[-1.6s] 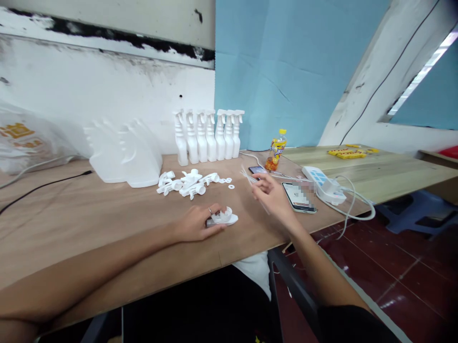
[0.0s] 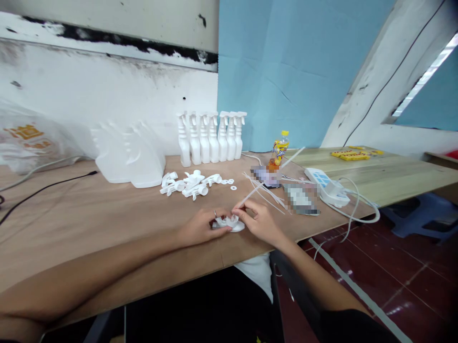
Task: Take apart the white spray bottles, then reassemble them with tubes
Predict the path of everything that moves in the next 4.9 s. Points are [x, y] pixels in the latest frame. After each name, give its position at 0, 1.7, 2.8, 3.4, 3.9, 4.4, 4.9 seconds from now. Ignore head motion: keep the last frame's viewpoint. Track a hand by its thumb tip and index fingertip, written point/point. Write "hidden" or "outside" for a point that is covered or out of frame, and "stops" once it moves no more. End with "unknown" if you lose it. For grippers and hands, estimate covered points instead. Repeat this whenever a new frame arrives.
clear plastic dip tube: [266, 177] [251, 171] [250, 172] [251, 171] [254, 172] stops
left hand: [231, 229]/[234, 219] [231, 230]/[223, 225] stops
right hand: [235, 210]/[236, 217] [321, 179]/[308, 186] [322, 179]/[308, 187] [326, 179]/[311, 191] [324, 179]/[308, 189] [327, 180]/[311, 189] [322, 179]/[307, 190]

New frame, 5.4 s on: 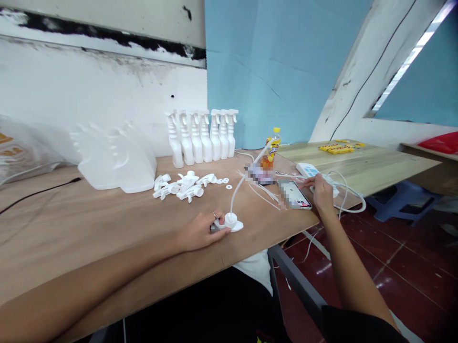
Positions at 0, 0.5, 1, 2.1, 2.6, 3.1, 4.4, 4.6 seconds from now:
right hand: [319, 173]/[304, 183] [317, 174]/[304, 187] [318, 177]/[305, 190] [314, 176]/[300, 190] [299, 182]/[289, 186] [300, 180]/[290, 182] [300, 181]/[290, 183] [310, 179]/[298, 186]

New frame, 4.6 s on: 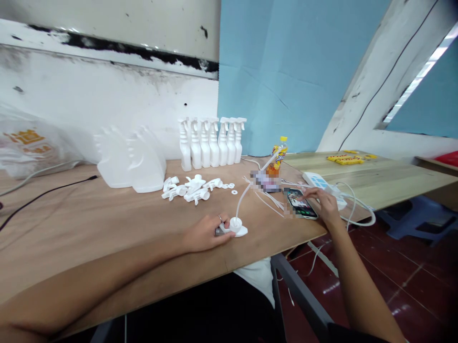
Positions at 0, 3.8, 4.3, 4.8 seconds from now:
white trigger spray head: [235, 227] [235, 226] [233, 225] [220, 212]
clear plastic dip tube: [255, 179] [275, 191] [255, 174] [207, 184]
left hand: [233, 235]/[225, 230] [235, 235]/[227, 229] [234, 233]/[227, 224] [221, 208]/[220, 202]

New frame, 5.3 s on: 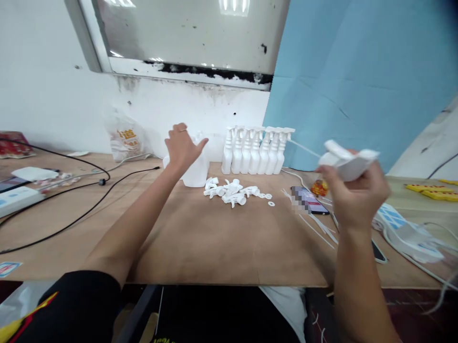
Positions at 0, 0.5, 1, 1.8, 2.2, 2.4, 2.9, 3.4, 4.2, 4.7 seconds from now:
white trigger spray head: [348, 162] [347, 166] [355, 166] [312, 171] [308, 176] [306, 178] [309, 177] [320, 178] [306, 178] [308, 178]
clear plastic dip tube: [305, 149] [303, 162] [306, 156] [280, 172] hidden hidden hidden hidden hidden hidden
white plastic bottle: [196, 168] [197, 170] [206, 161] [224, 167] [231, 173] [231, 174] [232, 174] [236, 175] [231, 182] [232, 182]
left hand: [209, 143]/[192, 130] [207, 150]/[190, 137] [217, 157]/[211, 137] [245, 181]/[264, 167] [253, 190]/[275, 177] [254, 190]/[275, 177] [255, 191]/[277, 176] [259, 193]/[279, 169] [253, 194]/[269, 172] [252, 195]/[272, 169]
right hand: [322, 171]/[335, 156] [332, 167]/[332, 165] [342, 165]/[339, 164] [295, 176]/[298, 168] [281, 183]/[288, 173] [279, 185]/[289, 172] [278, 189]/[288, 170] [281, 183]/[286, 188] [281, 179]/[282, 197] [281, 182]/[283, 197]

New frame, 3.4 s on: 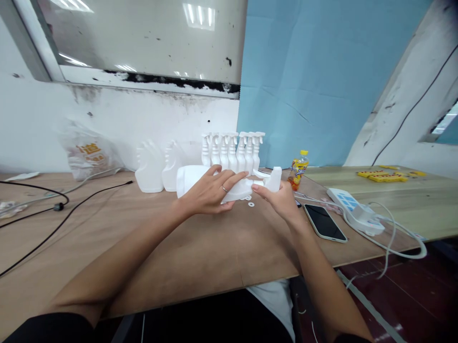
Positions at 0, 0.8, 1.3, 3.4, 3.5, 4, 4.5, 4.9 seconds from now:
white trigger spray head: [271, 180] [260, 182] [260, 182] [261, 140] stops
white plastic bottle: [208, 184] [204, 190] [205, 190] [257, 167] stops
small white ring gasket: [251, 204] [251, 204] [251, 204] [251, 204] [251, 204] [246, 220] [249, 226] [245, 217]
left hand: [234, 197]/[249, 173] [231, 199]/[242, 176] [230, 200]/[244, 173] [221, 225]/[224, 225] [221, 223]/[224, 225] [234, 229]/[234, 218] [236, 237]/[237, 222] [236, 238]/[236, 218]
right hand: [252, 185]/[258, 189] [252, 181]/[256, 199] [252, 185]/[256, 198] [256, 172]/[267, 166] [257, 175]/[263, 169] [251, 223]/[249, 227] [250, 227]/[250, 227] [248, 220]/[244, 221]

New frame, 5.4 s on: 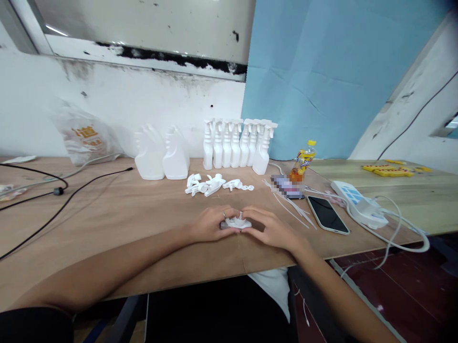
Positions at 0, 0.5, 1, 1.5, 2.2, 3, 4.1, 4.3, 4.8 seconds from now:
white trigger spray head: [237, 223] [239, 222] [239, 223] [239, 223] [238, 224] [249, 209] [316, 182] [323, 180] [290, 188]
clear plastic dip tube: hidden hidden [269, 198] [274, 175] [267, 180] [243, 177] [256, 173] [260, 171] [254, 186]
white plastic bottle: [176, 160] [176, 160] [176, 160] [176, 160] [176, 160] [176, 160] [181, 176] [182, 180] [192, 192]
left hand: [239, 231]/[239, 219] [237, 230]/[239, 218] [237, 231]/[239, 218] [237, 232]/[242, 216] [237, 231]/[241, 216] [231, 190]/[230, 177] [199, 185]/[206, 164] [200, 187]/[207, 166] [209, 202]/[221, 181]
right hand: [245, 228]/[241, 222] [254, 215]/[247, 207] [288, 208]/[286, 211] [250, 199]/[247, 199] [240, 214]/[242, 220] [256, 215]/[246, 202] [318, 187]/[313, 177] [328, 185]/[320, 176] [286, 194]/[285, 182]

